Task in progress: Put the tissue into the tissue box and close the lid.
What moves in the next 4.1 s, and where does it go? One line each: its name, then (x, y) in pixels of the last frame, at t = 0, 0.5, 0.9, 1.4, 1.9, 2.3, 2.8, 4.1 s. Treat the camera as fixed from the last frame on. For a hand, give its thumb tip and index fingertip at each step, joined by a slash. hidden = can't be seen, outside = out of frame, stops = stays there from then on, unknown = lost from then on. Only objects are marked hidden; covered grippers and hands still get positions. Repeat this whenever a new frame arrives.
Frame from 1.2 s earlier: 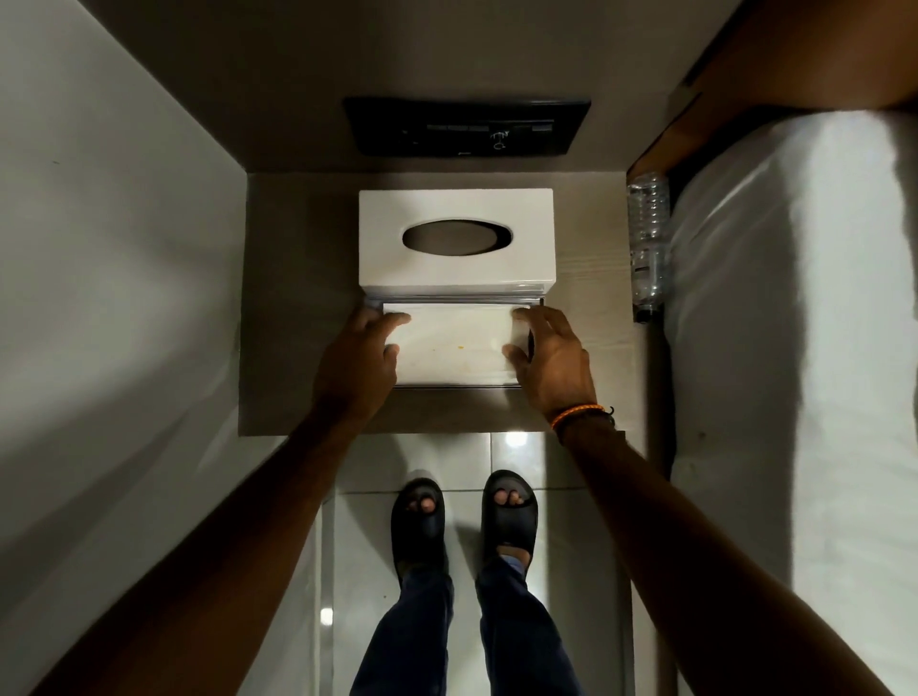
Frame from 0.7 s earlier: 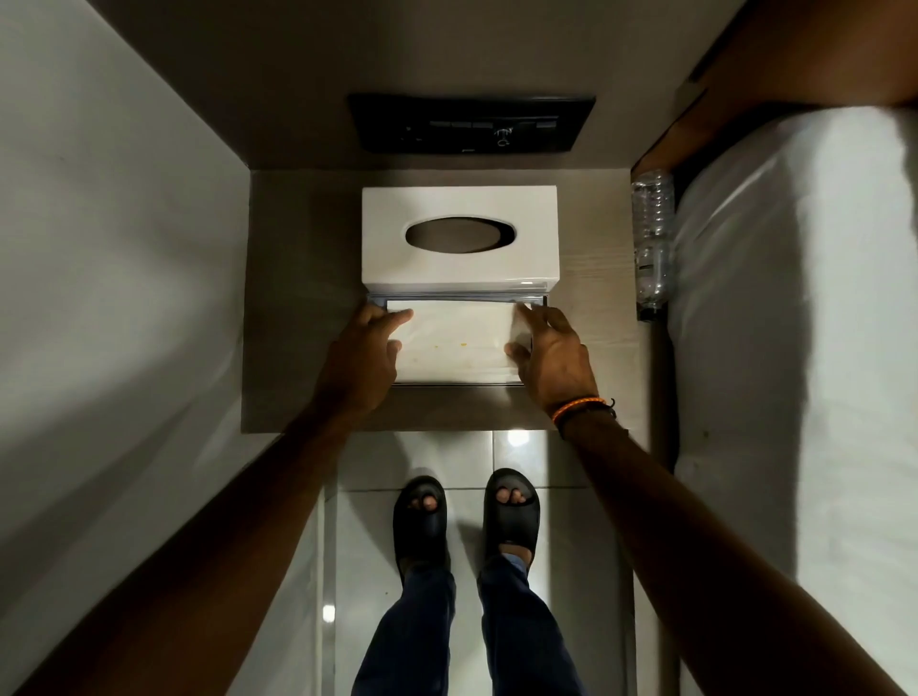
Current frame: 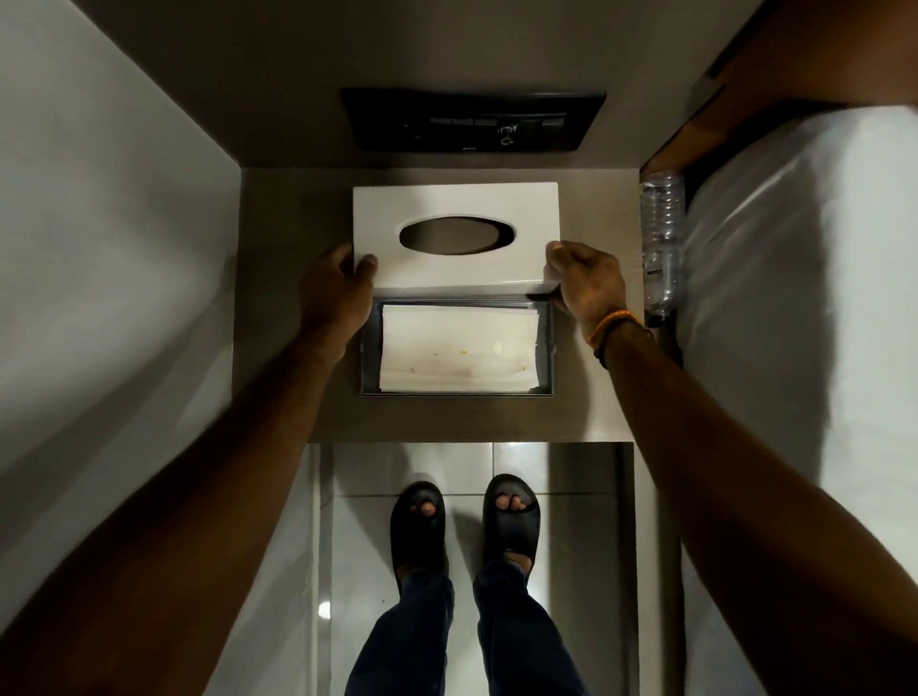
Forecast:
white tissue box lid with oval slot: (456, 237) (453, 248) (466, 326) (459, 344) (460, 338) (454, 342) stops
left hand: (371, 256)/(363, 250) (355, 280)/(336, 267) (366, 349)/(345, 333) (368, 363)/(345, 344) (375, 358)/(352, 341) (371, 370)/(346, 347) (369, 369)/(348, 346) (358, 341)/(356, 350)
right hand: (543, 244)/(540, 252) (541, 259)/(554, 252) (549, 348)/(563, 334) (535, 369)/(549, 349) (538, 362)/(551, 340) (534, 378)/(552, 351) (530, 379)/(547, 357) (539, 339)/(546, 333)

